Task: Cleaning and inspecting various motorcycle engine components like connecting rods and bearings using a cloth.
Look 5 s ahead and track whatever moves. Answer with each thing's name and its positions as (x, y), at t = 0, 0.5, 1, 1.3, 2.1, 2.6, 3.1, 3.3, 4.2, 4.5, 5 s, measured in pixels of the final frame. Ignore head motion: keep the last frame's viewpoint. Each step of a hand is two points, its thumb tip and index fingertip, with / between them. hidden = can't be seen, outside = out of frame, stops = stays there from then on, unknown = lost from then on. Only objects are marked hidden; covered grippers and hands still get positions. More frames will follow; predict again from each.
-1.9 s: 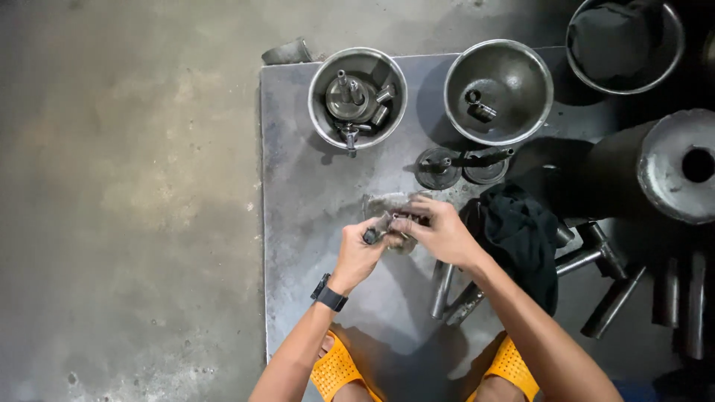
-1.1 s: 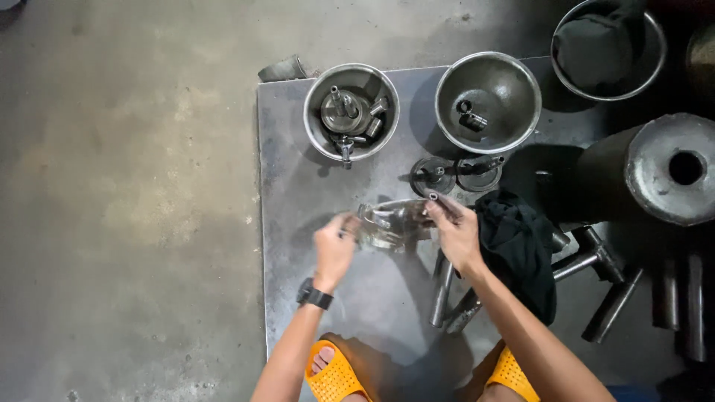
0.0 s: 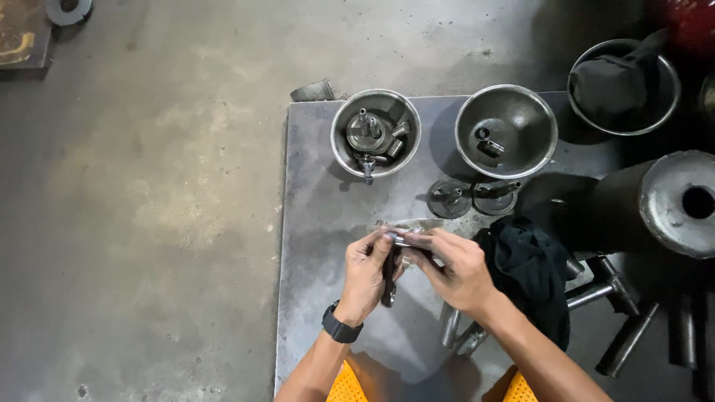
dark steel connecting rod: (390, 271) (401, 266) (404, 262) (401, 258) (357, 250) (348, 254) (348, 256) (373, 268) (363, 265) (355, 244) (373, 258)
shiny steel piston pin: (408, 241) (407, 228) (409, 226) (410, 220) (396, 233) hidden hidden hidden hidden hidden (407, 230)
oily clear plastic bag: (413, 228) (413, 228) hidden hidden (393, 238) (404, 233) (407, 234) (410, 227) (399, 239) (415, 223) (411, 227)
clear plastic packet of small parts: (391, 244) (391, 244) (391, 244) (391, 244) (391, 244) (376, 238) (356, 217) (343, 219) stops
left hand: (389, 233)/(402, 238) (404, 234)/(411, 235) (404, 236)/(408, 238) (402, 229)/(404, 231) (370, 251)/(368, 247) (357, 253)/(362, 249) (357, 234)/(361, 239) (374, 236)/(379, 239) (380, 244)/(377, 244) (373, 234)/(376, 229) (404, 240)/(401, 230)
right hand: (404, 249)/(408, 243) (411, 236)/(413, 227) (419, 234)/(422, 224) (415, 230)/(418, 216) (390, 235)/(393, 230) (425, 237)/(432, 222) (424, 236)/(424, 237) (414, 238)/(416, 236) (415, 240)/(412, 241) (439, 215)/(436, 214) (428, 221)/(435, 204)

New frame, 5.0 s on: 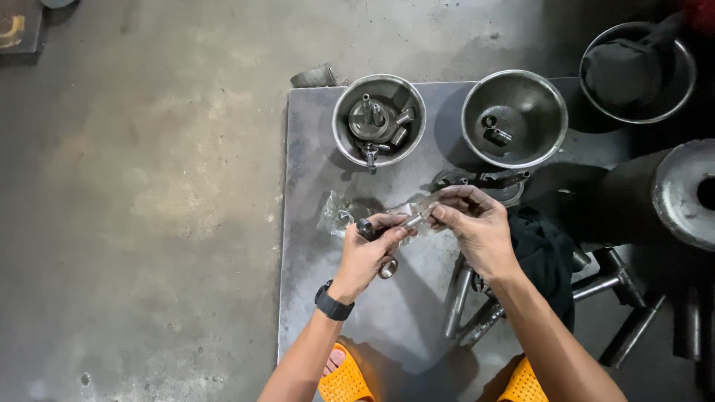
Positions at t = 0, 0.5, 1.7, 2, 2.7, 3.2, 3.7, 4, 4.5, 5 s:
dark steel connecting rod: (377, 248) (388, 231) (372, 234) (378, 241) (383, 248) (380, 246) (375, 238) (387, 239) (381, 238) (382, 243)
shiny steel piston pin: (411, 220) (414, 216) (408, 213) (412, 224) (407, 228) (412, 228) (424, 211) (418, 220) (408, 218) (404, 219)
oily clear plastic bag: (416, 217) (417, 212) (423, 213) (427, 205) stops
left hand: (409, 230)/(405, 219) (412, 218)/(417, 214) (391, 206)/(396, 203) (407, 224)/(407, 205) (404, 222)/(403, 220) (405, 226)/(407, 214) (400, 216)/(400, 201) (414, 239)/(411, 215) (411, 226)/(404, 227) (399, 236)/(396, 230)
right hand: (433, 210)/(440, 193) (417, 220)/(422, 202) (419, 227)/(418, 214) (417, 226)/(413, 228) (410, 239)/(423, 268) (416, 239)/(429, 269) (432, 225)/(435, 240) (423, 237)/(429, 240) (427, 209)/(428, 203) (403, 239)/(401, 238)

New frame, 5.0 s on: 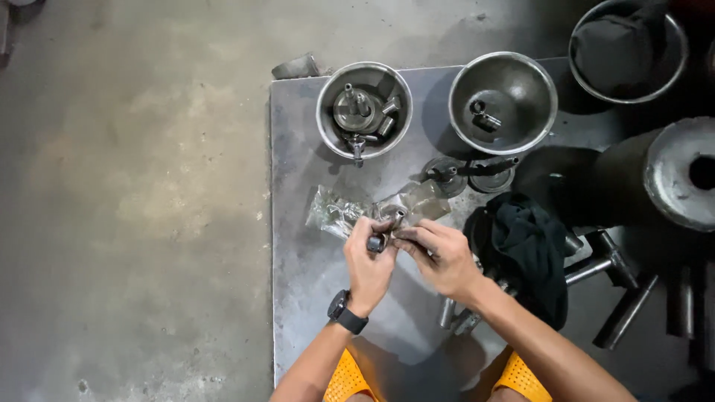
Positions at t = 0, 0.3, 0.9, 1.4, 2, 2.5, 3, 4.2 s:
dark steel connecting rod: (377, 243) (380, 256) (386, 248) (391, 248) (384, 258) (378, 242) (385, 238) (365, 245)
shiny steel piston pin: (398, 219) (408, 221) (416, 241) (421, 228) (405, 222) (411, 226) (416, 228) (417, 221)
left hand: (394, 236)/(391, 230) (410, 236)/(406, 232) (408, 234)/(409, 236) (412, 230)/(409, 233) (404, 227)/(405, 230) (405, 228)/(407, 228) (406, 234)/(410, 221) (414, 238)/(417, 228)
right hand: (397, 240)/(395, 239) (421, 227)/(418, 213) (413, 244)/(417, 230) (424, 239)/(424, 222) (416, 236)/(417, 229) (416, 234)/(418, 230) (414, 232)/(421, 226) (419, 227)/(422, 232)

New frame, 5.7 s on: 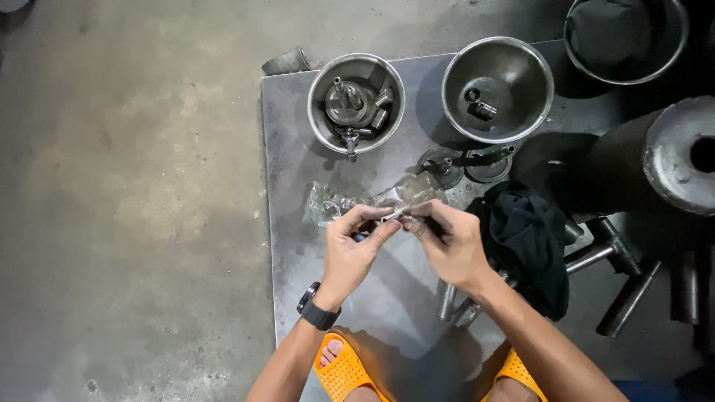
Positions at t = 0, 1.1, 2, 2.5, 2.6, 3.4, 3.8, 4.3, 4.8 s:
dark steel connecting rod: (361, 232) (375, 247) (391, 214) (498, 200) (516, 192) (504, 233) (498, 256) (458, 210) (502, 213)
shiny steel piston pin: (394, 216) (399, 238) (418, 220) (534, 233) (549, 231) (526, 207) (544, 215) (531, 196) (518, 203)
small clear plastic wrapper: hidden hidden (428, 219) (539, 238) (552, 239) (534, 207) (557, 211) (534, 192) (530, 197)
left hand: (400, 224)/(390, 214) (408, 255)/(404, 225) (430, 231)/(418, 227) (523, 221)/(526, 222) (547, 214)/(546, 216) (529, 218)/(515, 214) (541, 222)/(548, 220) (527, 218)/(522, 208) (527, 218)/(533, 205)
right hand: (399, 221)/(403, 216) (411, 218)/(411, 224) (436, 225)/(447, 252) (541, 245)/(540, 262) (558, 247)/(548, 256) (539, 208)/(535, 210) (570, 199)/(557, 209) (535, 213)/(542, 198) (526, 208)/(525, 208)

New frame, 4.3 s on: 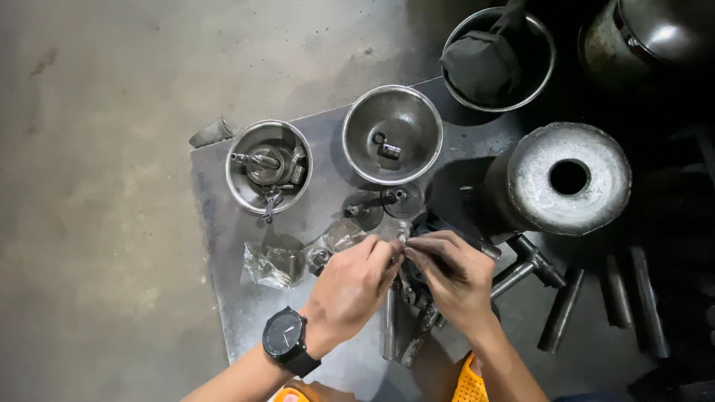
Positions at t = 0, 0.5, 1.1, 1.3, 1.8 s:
dark steel connecting rod: (335, 266) (372, 264) (353, 264) (366, 299) (304, 253)
shiny steel piston pin: (401, 242) (400, 247) (392, 254) (399, 259) (335, 248)
small clear plastic wrapper: (403, 238) (409, 241) (405, 259) (426, 280) outside
left hand: (398, 264)/(392, 256) (396, 265)/(397, 253) (393, 255)/(396, 251) (388, 244)/(391, 257) (327, 252)/(332, 246)
right hand: (410, 257)/(412, 243) (419, 247)/(418, 247) (403, 260)/(414, 286) (432, 282)/(437, 281) (684, 33)/(673, 20)

